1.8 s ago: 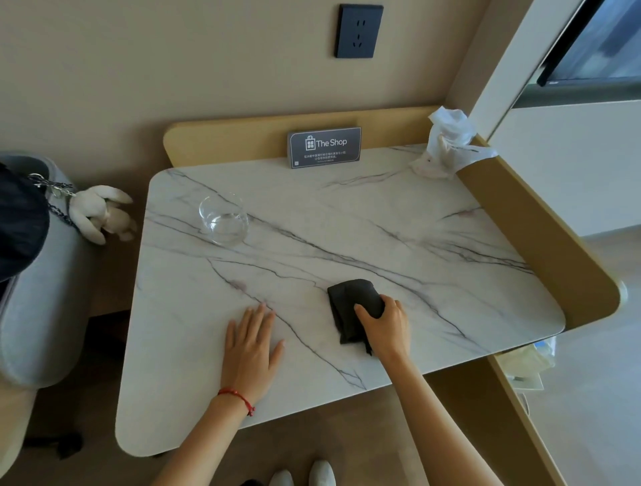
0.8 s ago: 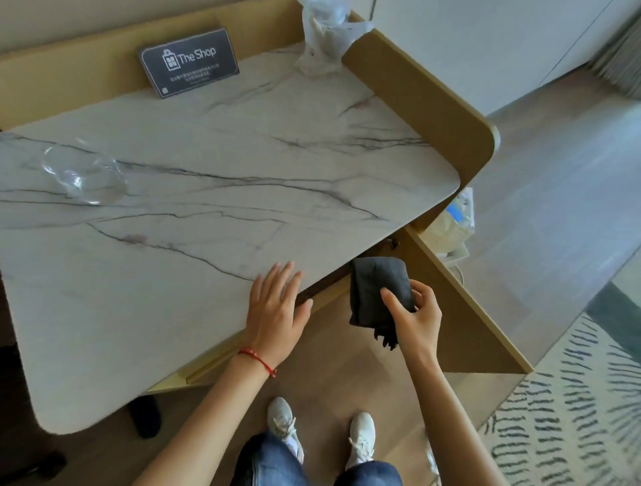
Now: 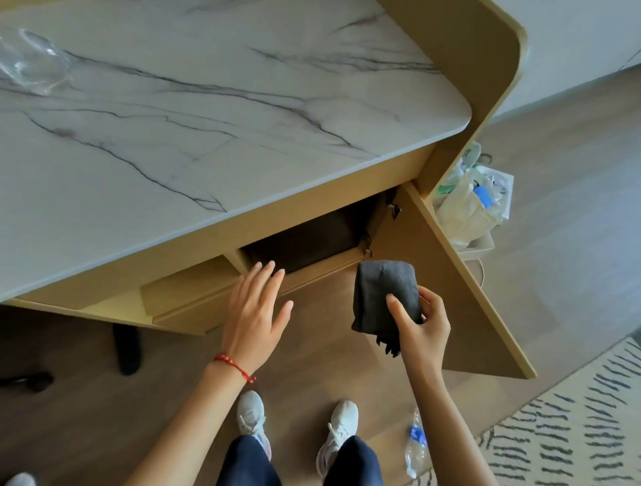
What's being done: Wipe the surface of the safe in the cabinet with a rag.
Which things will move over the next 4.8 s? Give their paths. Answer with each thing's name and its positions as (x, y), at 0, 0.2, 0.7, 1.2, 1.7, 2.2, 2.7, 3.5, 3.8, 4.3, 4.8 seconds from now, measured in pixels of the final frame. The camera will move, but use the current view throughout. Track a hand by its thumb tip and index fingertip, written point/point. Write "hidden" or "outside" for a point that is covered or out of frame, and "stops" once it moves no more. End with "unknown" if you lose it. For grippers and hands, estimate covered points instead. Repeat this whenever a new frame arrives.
dark gray folded rag: (385, 300) (358, 292) (325, 279) (301, 261) (292, 250) (285, 246) (281, 245) (314, 233) (281, 248) (315, 235) (339, 224)
left hand: (290, 293)/(283, 271) (283, 290)/(278, 269) (280, 278)/(280, 263) (273, 264)/(272, 252) (262, 256)/(262, 247) (260, 257)/(260, 247) (259, 256)/(260, 247) (259, 256)/(258, 246) (259, 256)/(259, 246) (287, 249)/(284, 235) (288, 243)/(286, 230)
right hand: (390, 297)/(410, 284) (363, 290)/(380, 280) (329, 276)/(342, 267) (306, 257)/(318, 249) (295, 246)/(307, 238) (287, 240)/(304, 230) (283, 238)/(298, 228) (317, 227)/(333, 220) (284, 242)/(296, 231) (316, 229)/(333, 218) (342, 217)/(358, 209)

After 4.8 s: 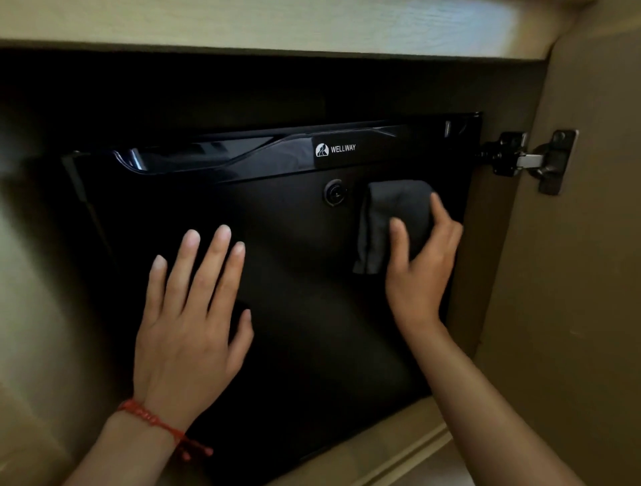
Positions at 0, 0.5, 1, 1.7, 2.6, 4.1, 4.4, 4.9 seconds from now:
dark gray folded rag: (394, 224) (404, 213) (333, 259) (293, 312) (398, 315) (365, 259) (421, 212) (428, 301)
left hand: (242, 303)/(232, 239) (243, 305)/(232, 239) (241, 305)/(233, 241) (238, 338)/(232, 278) (245, 363)/(239, 306) (295, 344)/(295, 283) (286, 336)/(287, 275) (283, 367)/(288, 311)
right hand: (397, 217)/(433, 195) (410, 206)/(447, 185) (340, 255)/(374, 217) (302, 312)/(331, 276) (397, 308)/(430, 295) (369, 257)/(400, 223) (430, 206)/(463, 190) (431, 296)/(458, 283)

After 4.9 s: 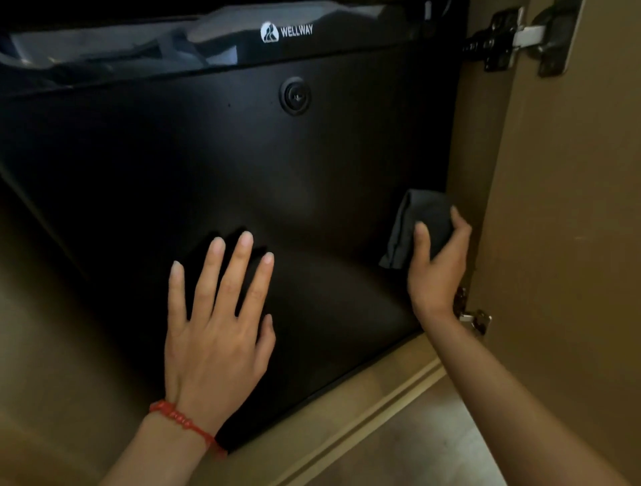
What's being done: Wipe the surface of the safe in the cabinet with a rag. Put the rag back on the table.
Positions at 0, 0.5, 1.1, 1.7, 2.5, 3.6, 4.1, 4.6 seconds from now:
dark gray folded rag: (418, 229) (324, 294) (355, 317) (318, 273) (422, 449) outside hidden hidden
left hand: (264, 309)/(261, 248) (253, 336)/(250, 277) (238, 364)/(233, 307) (237, 373)/(224, 311) outside/(289, 429) unknown
right hand: (421, 223)/(450, 207) (324, 296)/(350, 265) (346, 318)/(379, 304) (305, 280)/(342, 244) (413, 444)/(430, 406) unknown

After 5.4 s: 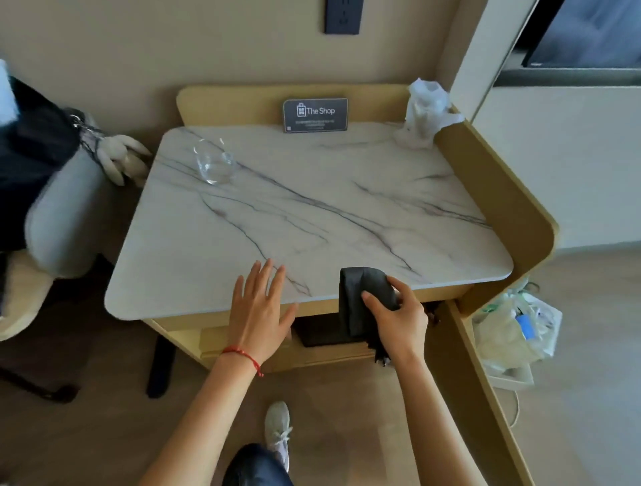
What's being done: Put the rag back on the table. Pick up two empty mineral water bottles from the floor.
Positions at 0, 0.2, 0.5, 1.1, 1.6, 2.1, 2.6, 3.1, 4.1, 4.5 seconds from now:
dark gray folded rag: (367, 305) (350, 279) (336, 257) (332, 245) (334, 242) (332, 240) (332, 240) (332, 240) hidden hidden
left hand: (292, 304)/(278, 274) (269, 276)/(257, 246) (263, 261)/(255, 233) (271, 240)/(262, 231) (277, 244)/(271, 234) (307, 267)/(303, 250) (390, 379)/(389, 346) outside outside outside
right hand: (367, 291)/(387, 272) (343, 260)/(363, 245) (327, 232)/(344, 220) (326, 219)/(343, 209) (334, 226)/(350, 215) (383, 281)/(403, 271) (485, 449)/(516, 441) outside outside unknown

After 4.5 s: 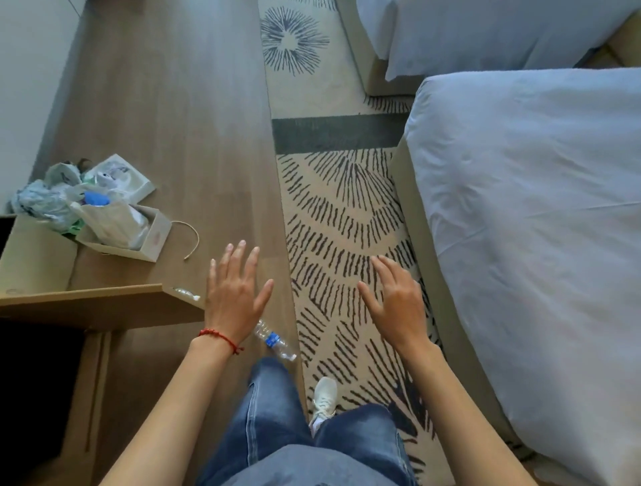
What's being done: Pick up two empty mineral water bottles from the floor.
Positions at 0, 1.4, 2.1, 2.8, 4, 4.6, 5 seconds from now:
clear bottle with blue label: (273, 341) (273, 341) (273, 341) (273, 341) (277, 345) (276, 324) (260, 296)
left hand: (271, 279)/(255, 256) (213, 118)/(191, 133) (259, 229)/(245, 254) (282, 280)/(294, 305) (300, 338)/(306, 349) (301, 326)/(307, 338) (286, 305)/(294, 320)
right hand: (359, 280)/(372, 257) (234, 66)/(218, 57) (217, 163)/(193, 167) (224, 268)/(212, 284) (284, 341)/(276, 354) (282, 337)/(277, 340) (262, 309)/(261, 313)

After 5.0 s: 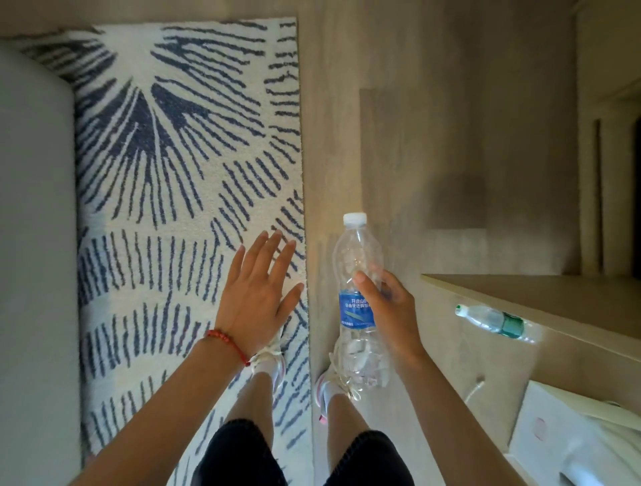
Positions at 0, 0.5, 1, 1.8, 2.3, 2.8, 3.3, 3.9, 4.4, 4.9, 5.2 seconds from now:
clear bottle with blue label: (360, 304) outside outside outside outside (603, 399) (558, 335) (532, 328) (524, 337) (556, 395) (602, 456)
clear bottle with green label: (501, 323) (501, 323) (501, 323) (501, 323) (501, 323) (501, 323) (501, 323) (494, 320) (489, 333) (491, 396) (531, 454)
left hand: (300, 277)/(288, 243) (374, 422)/(345, 330) outside outside outside/(575, 439) (515, 372)/(495, 355) (482, 324)/(474, 320) (493, 311)/(485, 313) (492, 322)/(483, 326) (501, 386)/(479, 382) (551, 446)/(525, 442)
right hand: (357, 275)/(359, 266) (486, 477)/(486, 480) outside outside outside (611, 384)/(604, 384) (552, 323)/(543, 314) (527, 321)/(512, 305) (525, 333)/(504, 318) (563, 383)/(540, 377) (622, 447)/(587, 431)

